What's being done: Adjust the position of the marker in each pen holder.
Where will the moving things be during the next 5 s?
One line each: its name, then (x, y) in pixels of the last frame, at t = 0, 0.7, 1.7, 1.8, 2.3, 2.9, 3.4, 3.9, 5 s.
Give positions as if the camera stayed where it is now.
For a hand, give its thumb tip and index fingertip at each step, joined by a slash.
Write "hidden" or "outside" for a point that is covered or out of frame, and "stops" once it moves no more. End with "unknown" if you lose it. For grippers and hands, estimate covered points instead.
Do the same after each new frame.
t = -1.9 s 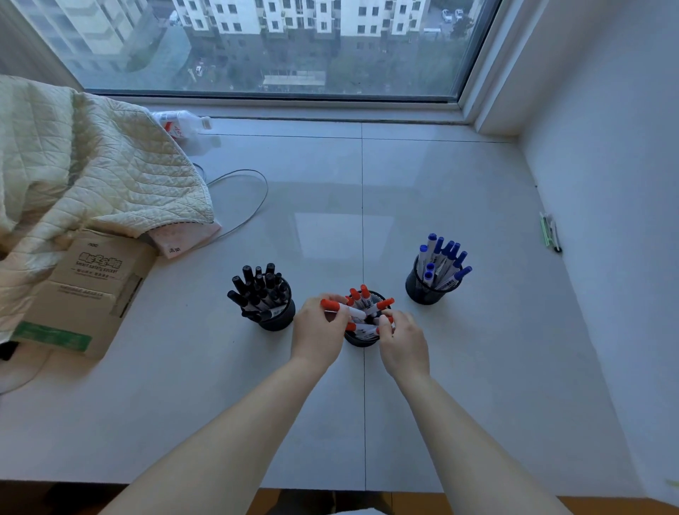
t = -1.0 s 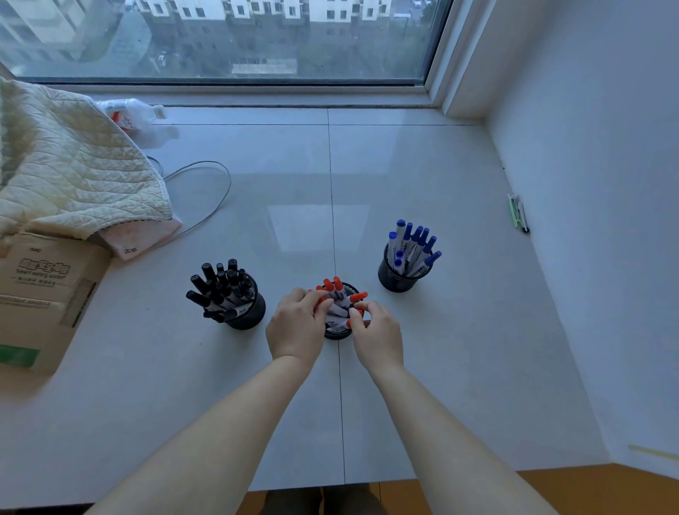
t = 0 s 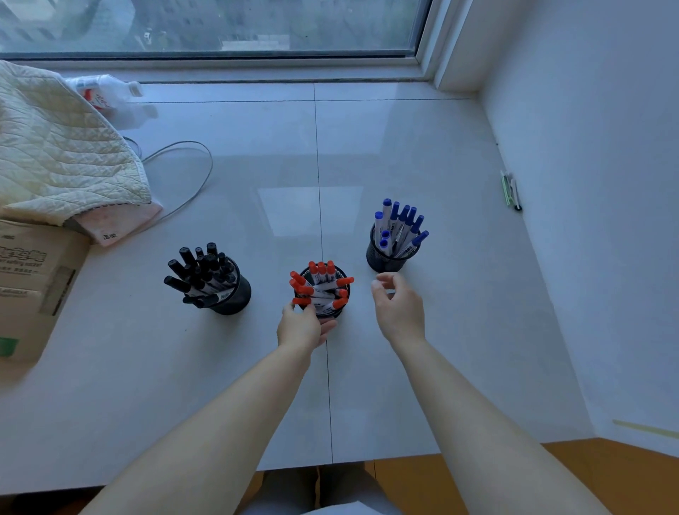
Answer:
black mesh pen holder with red markers: (323, 293) (308, 267) stops
black mesh pen holder with blue markers: (392, 246) (392, 246) (375, 334) stops
blue-capped white marker: hidden hidden (368, 347) (368, 347) (361, 345) (360, 334) (329, 306) (312, 325) (318, 333)
blue-capped white marker: hidden hidden (368, 338) (368, 338) (371, 340) (431, 319) (457, 293) (440, 323) (393, 338)
left hand: (307, 305)/(299, 297) (296, 281)/(293, 267) (349, 326)/(352, 336) (361, 335)/(353, 337) (361, 340)/(357, 335) (324, 320)/(329, 328) (328, 327)/(337, 314) (342, 333)/(345, 329) (329, 331)/(330, 330)
right hand: (377, 279)/(376, 277) (408, 254)/(401, 257) (390, 343)/(398, 330) (400, 335)/(417, 319) (370, 332)/(369, 329) (449, 299)/(448, 304) (447, 305)/(443, 307) (411, 325)/(406, 322) (393, 333)/(400, 326)

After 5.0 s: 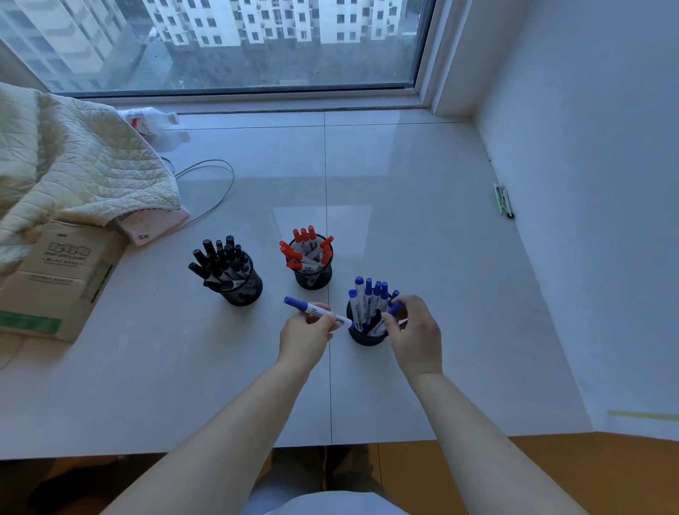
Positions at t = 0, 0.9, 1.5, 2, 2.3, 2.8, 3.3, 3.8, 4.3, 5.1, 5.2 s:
blue-capped white marker: (318, 311) (351, 321) (360, 323) (357, 328) hidden hidden hidden hidden hidden hidden hidden
blue-capped white marker: (354, 306) (354, 306) (354, 306) (354, 306) (354, 306) (350, 310) (343, 301) (334, 276) (337, 275) (301, 292) (301, 293)
blue-capped white marker: (361, 294) (361, 294) (361, 294) (361, 294) (361, 294) (360, 300) (372, 278) (413, 244) (456, 276) (387, 315) (381, 315)
left hand: (329, 311)/(329, 309) (349, 320)/(352, 316) (349, 315)/(350, 313) (356, 320)/(359, 326) (346, 307)/(339, 306) (355, 310)/(350, 307) (346, 295)/(341, 296) (304, 263)/(307, 273) (335, 298)/(345, 292) (322, 296)/(324, 296) (321, 297)/(325, 298)
right hand: (386, 314)/(393, 308) (391, 319)/(389, 314) (392, 321)/(393, 322) (392, 317)/(392, 319) (390, 285)/(387, 280) (361, 290)/(357, 283) (368, 265)/(377, 267) (445, 249)/(439, 254) (411, 287)/(421, 277) (384, 312)/(386, 312) (383, 312)/(383, 312)

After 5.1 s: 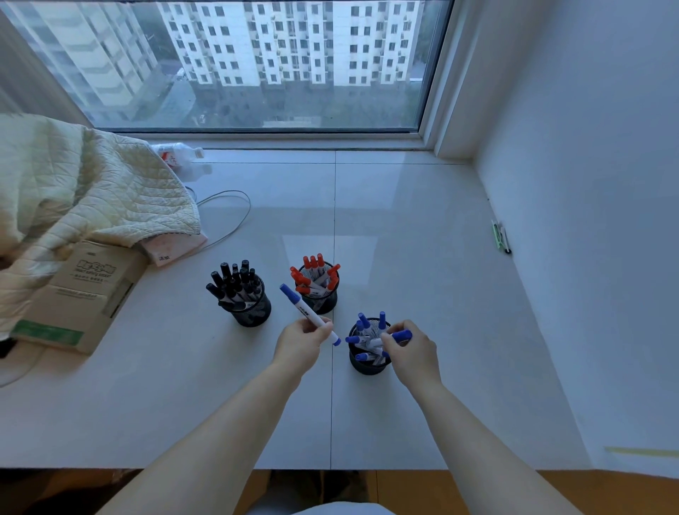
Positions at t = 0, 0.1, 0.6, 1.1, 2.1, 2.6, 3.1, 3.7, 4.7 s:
black mesh pen holder with blue markers: (370, 347) (370, 347) (370, 347) (370, 347) (370, 347) (370, 347) (370, 347) (373, 342) (374, 299)
blue-capped white marker: (310, 313) (309, 314) (315, 322) (342, 322) (373, 336) (376, 338) (372, 337) hidden hidden
blue-capped white marker: (388, 340) (383, 339) (382, 349) (387, 353) (387, 354) (388, 355) (386, 356) (380, 353) (380, 353)
left hand: (328, 318)/(330, 319) (327, 320)/(331, 321) (322, 318)/(332, 322) (338, 314)/(348, 317) (363, 322)/(364, 330) (376, 330)/(373, 328) (367, 324)/(369, 327) (320, 343)/(320, 329) (331, 379)/(319, 335)
right hand: (386, 336)/(387, 337) (384, 337)/(384, 337) (385, 345)/(384, 345) (387, 352)/(388, 350) (390, 353)/(391, 351) (389, 355)/(391, 353) (388, 357)/(391, 353) (367, 362)/(397, 321) (364, 307)/(393, 282)

